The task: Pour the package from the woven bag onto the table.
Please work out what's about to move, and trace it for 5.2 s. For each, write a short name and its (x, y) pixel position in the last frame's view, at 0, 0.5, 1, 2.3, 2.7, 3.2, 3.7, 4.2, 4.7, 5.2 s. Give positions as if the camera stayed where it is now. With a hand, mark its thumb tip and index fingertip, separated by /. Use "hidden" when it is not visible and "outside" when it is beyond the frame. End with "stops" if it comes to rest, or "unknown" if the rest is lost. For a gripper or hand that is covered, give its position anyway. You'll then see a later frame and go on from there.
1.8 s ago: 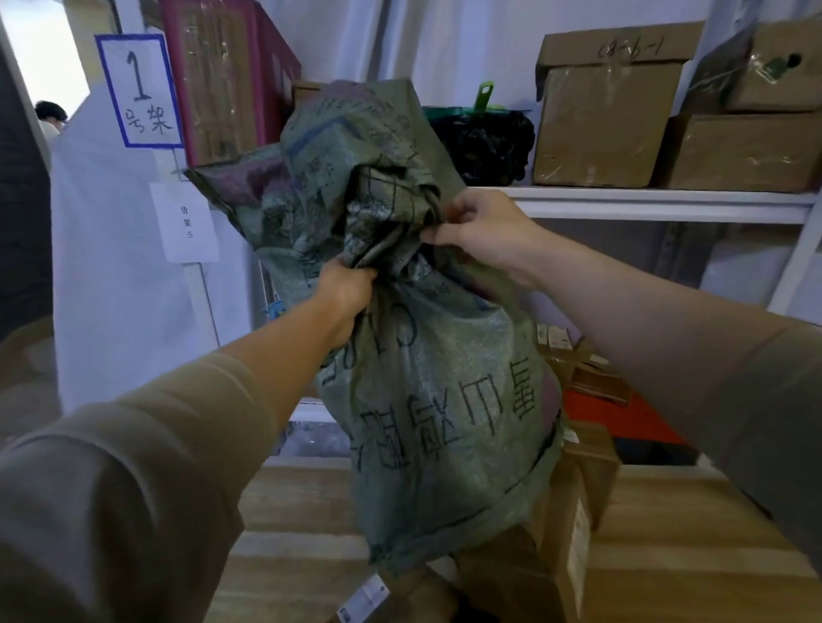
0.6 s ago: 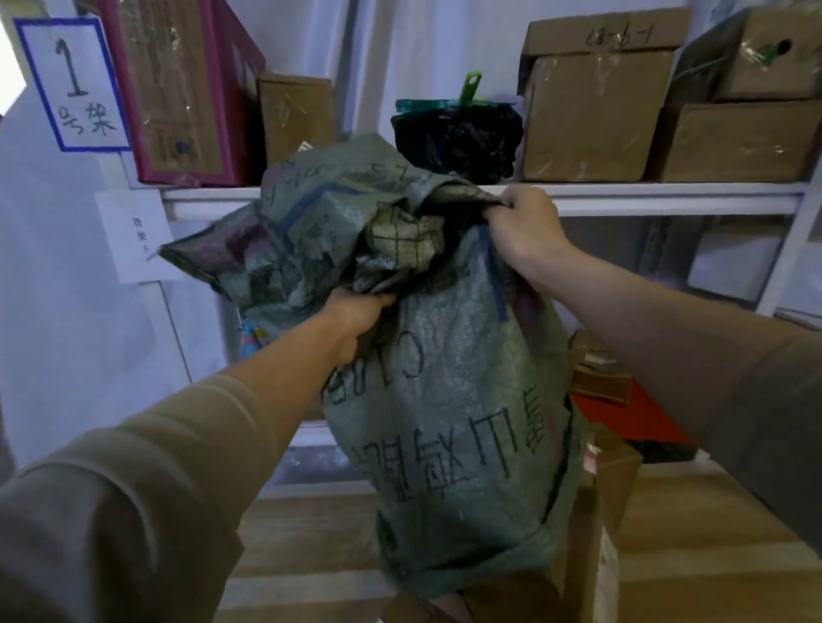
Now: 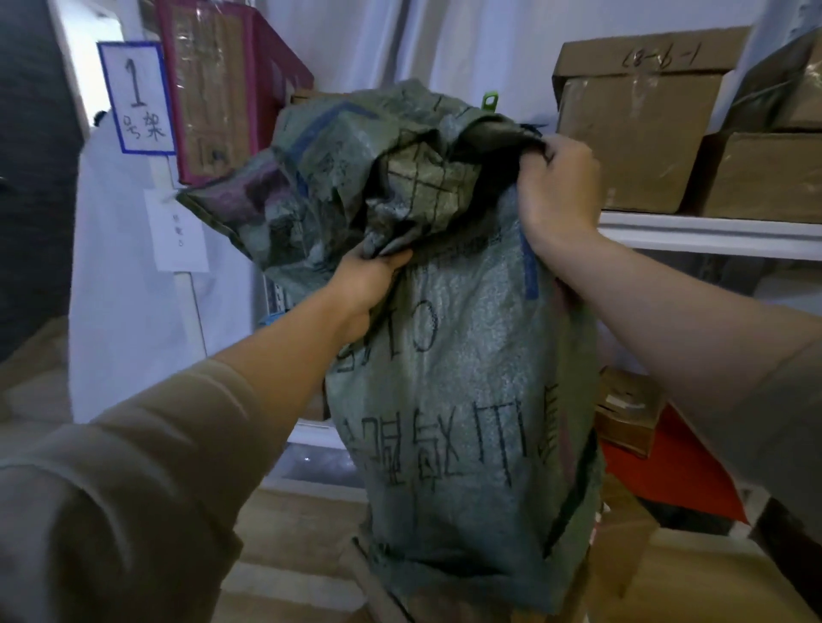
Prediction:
green woven sack: (443, 334) (448, 366) (434, 338) (406, 325) (400, 342) (393, 365) (396, 376) (385, 373) (398, 389) (413, 404)
left hand: (409, 255)/(402, 242) (390, 276)/(370, 265) (372, 253)/(359, 242) (370, 246)/(377, 235) (365, 257)/(361, 199) (386, 314)/(380, 173) (341, 274)/(368, 240) (314, 278)/(341, 246) (319, 289)/(336, 262) (342, 300)/(317, 264)
right hand: (532, 152)/(521, 179) (499, 202)/(507, 222) (489, 173)/(492, 195) (415, 205)/(441, 121) (399, 307)/(405, 237) (424, 270)/(417, 257) (442, 374)/(479, 309) (422, 363)/(440, 312) (502, 302)/(517, 328) (519, 304)/(525, 331)

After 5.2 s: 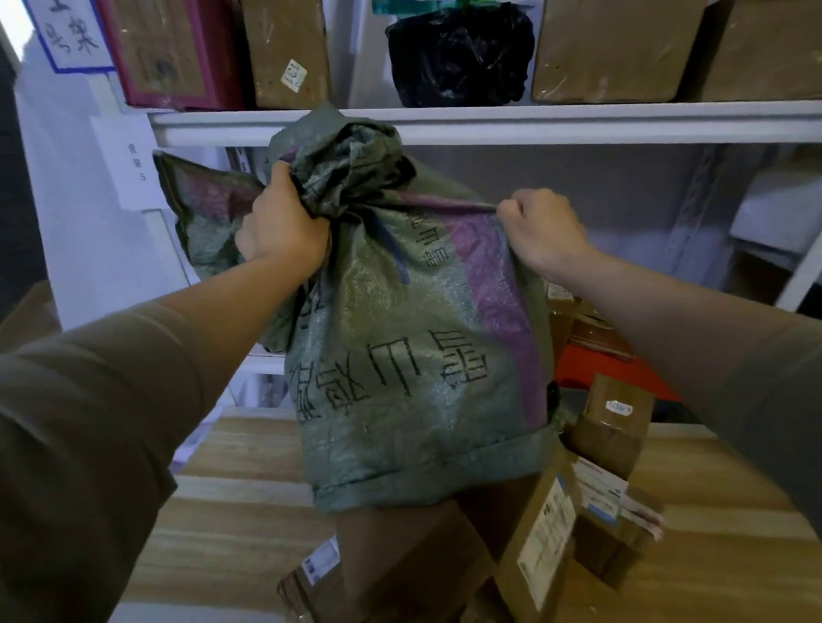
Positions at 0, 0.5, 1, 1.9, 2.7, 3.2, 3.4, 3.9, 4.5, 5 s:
green woven sack: (405, 315) (412, 310) (448, 301) (442, 293) (430, 309) (429, 280) (432, 286) (420, 250) (405, 218) (398, 203)
left hand: (322, 214)/(290, 176) (339, 245)/(304, 211) (365, 241)/(351, 214) (330, 195)/(331, 179) (379, 227)/(377, 230) (338, 176)/(367, 188) (335, 176)/(368, 198) (358, 225)/(352, 234) (311, 188)/(310, 192) (309, 175)/(304, 183)
right hand: (507, 204)/(514, 232) (513, 166)/(518, 184) (555, 151)/(559, 170) (477, 238)/(527, 206) (468, 254)/(450, 242) (440, 232)/(496, 212) (443, 248)/(484, 234) (479, 161)/(465, 149) (469, 118)/(468, 95) (456, 94)/(452, 66)

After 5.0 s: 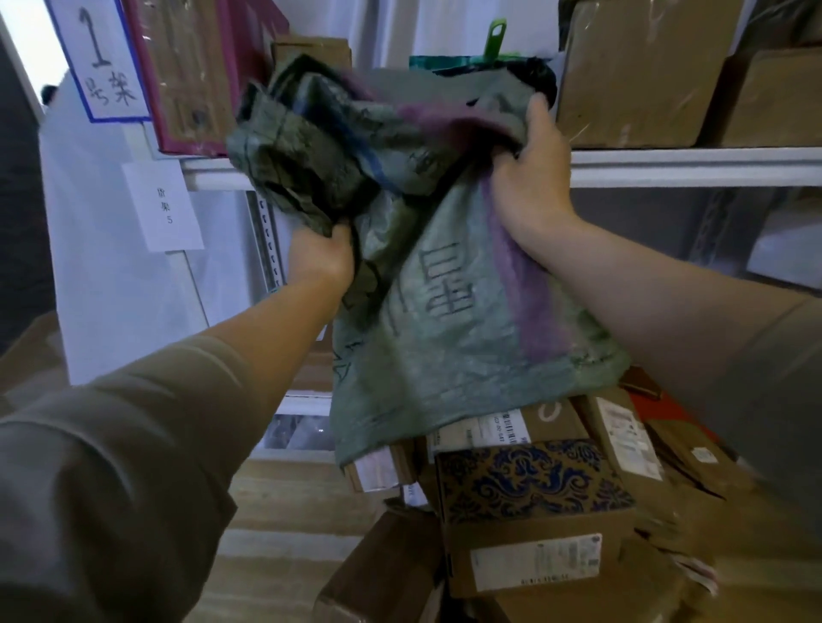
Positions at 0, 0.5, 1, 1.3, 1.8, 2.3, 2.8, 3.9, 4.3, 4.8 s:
green woven sack: (437, 251) (441, 286) (448, 295) (427, 305) (421, 332) (424, 273) (423, 248) (435, 286) (413, 333) (420, 326)
left hand: (347, 223)/(338, 229) (441, 295)/(421, 288) (453, 287)/(454, 298) (434, 272)/(414, 270) (445, 275)/(393, 218) (420, 334)/(374, 250) (394, 298)/(349, 258) (343, 394)/(329, 391) (337, 385)/(338, 383) (406, 341)/(367, 307)
right hand: (500, 149)/(495, 122) (471, 168)/(456, 144) (435, 235)/(428, 224) (477, 303)/(519, 218) (435, 258)/(452, 224) (454, 201)/(464, 194) (446, 195)/(460, 189) (469, 248)/(484, 249) (479, 318)/(460, 299) (472, 362)/(441, 343)

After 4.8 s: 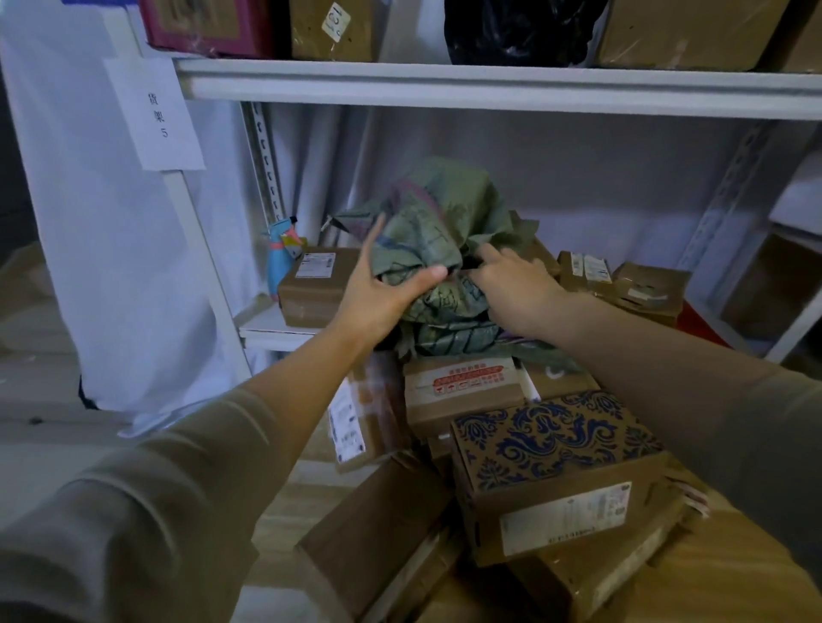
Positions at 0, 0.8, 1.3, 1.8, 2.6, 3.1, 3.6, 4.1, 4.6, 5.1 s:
green woven sack: (450, 257) (445, 291) (451, 251) (496, 227) (567, 251) (600, 217) (623, 220) (621, 192) (601, 134) (592, 173)
left hand: (439, 270)/(392, 235) (448, 331)/(429, 306) (437, 283)/(409, 252) (480, 266)/(456, 240) (511, 244)/(510, 224) (525, 224)/(519, 198) (547, 205)/(506, 184) (532, 180)/(477, 161) (503, 105)/(450, 86) (427, 83)/(440, 138)
right hand: (501, 296)/(468, 277) (500, 317)/(502, 317) (506, 223)/(500, 207) (592, 175)/(584, 176) (624, 192)/(626, 222) (675, 159)/(667, 158) (717, 136)/(704, 150) (732, 101)/(748, 111) (749, 14)/(745, 19) (759, 27)/(748, 26)

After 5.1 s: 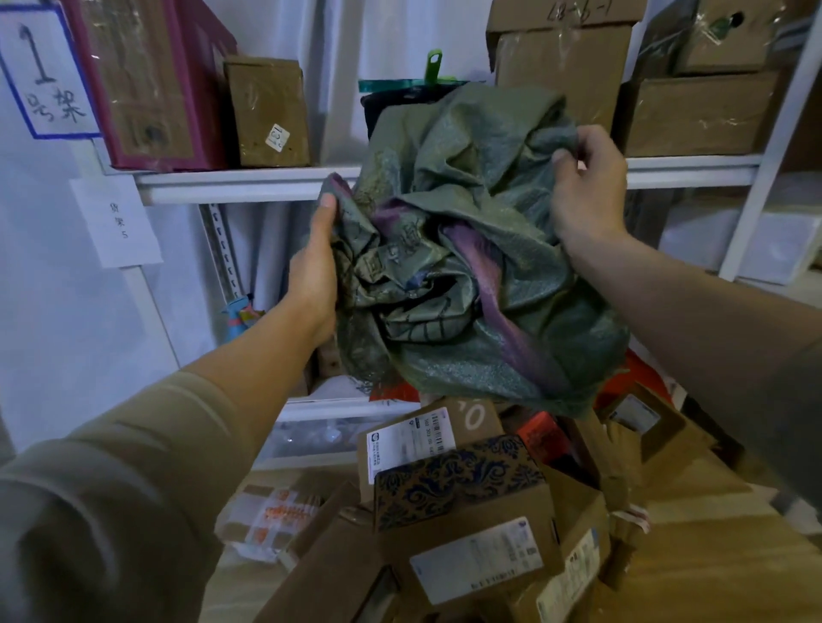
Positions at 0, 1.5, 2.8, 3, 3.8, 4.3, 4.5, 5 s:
green woven sack: (475, 251) outside hidden hidden hidden hidden hidden hidden
left hand: (341, 200)/(362, 231) outside unknown
right hand: (561, 152)/(553, 152) outside unknown

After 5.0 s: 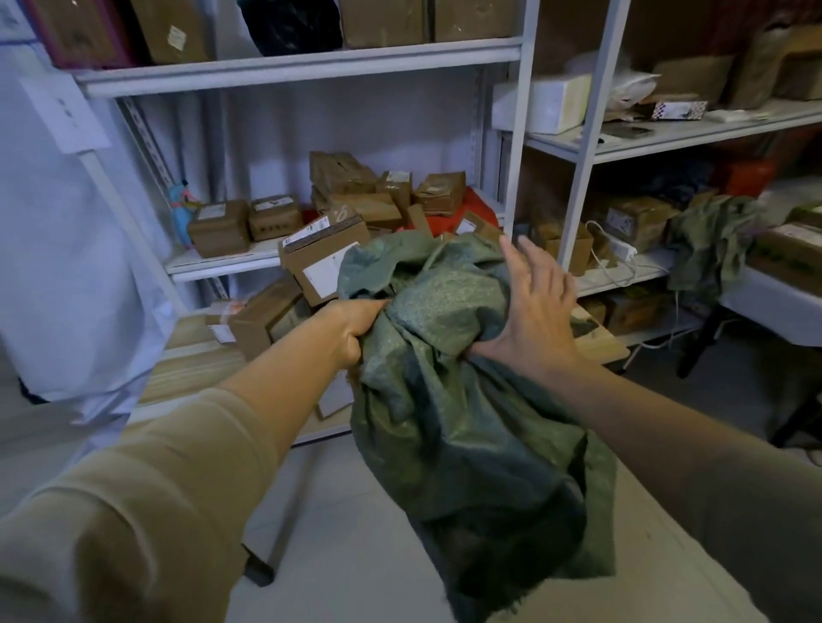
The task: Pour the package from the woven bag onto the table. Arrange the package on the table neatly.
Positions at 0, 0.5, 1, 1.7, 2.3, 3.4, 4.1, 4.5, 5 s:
green woven sack: (469, 405) (477, 315) (450, 260) (445, 240) (469, 254) (541, 258) (530, 267) (531, 256) (531, 256)
blue patterned cardboard box: (327, 263) (327, 263) (327, 263) (327, 263) (327, 263) (327, 263) (327, 263) (327, 263) (345, 248)
cardboard box with white circle mark: (315, 230) (315, 230) (315, 230) (315, 230) (315, 230) (315, 230) (315, 230) (315, 230) (342, 241)
left hand: (405, 297)/(403, 316) (377, 259)/(328, 281) (399, 228)/(352, 250) (474, 201)/(436, 194) (502, 215)/(507, 197) (494, 239)/(478, 206) (484, 232)/(479, 220) (460, 223)/(460, 215) (367, 202)/(358, 187)
right hand: (455, 345)/(505, 235) (520, 266)/(527, 239) (493, 217)/(489, 222) (506, 193)/(539, 127) (504, 230)/(498, 200) (536, 224)/(544, 229) (529, 238)/(535, 215) (488, 226)/(496, 199) (386, 210)/(392, 187)

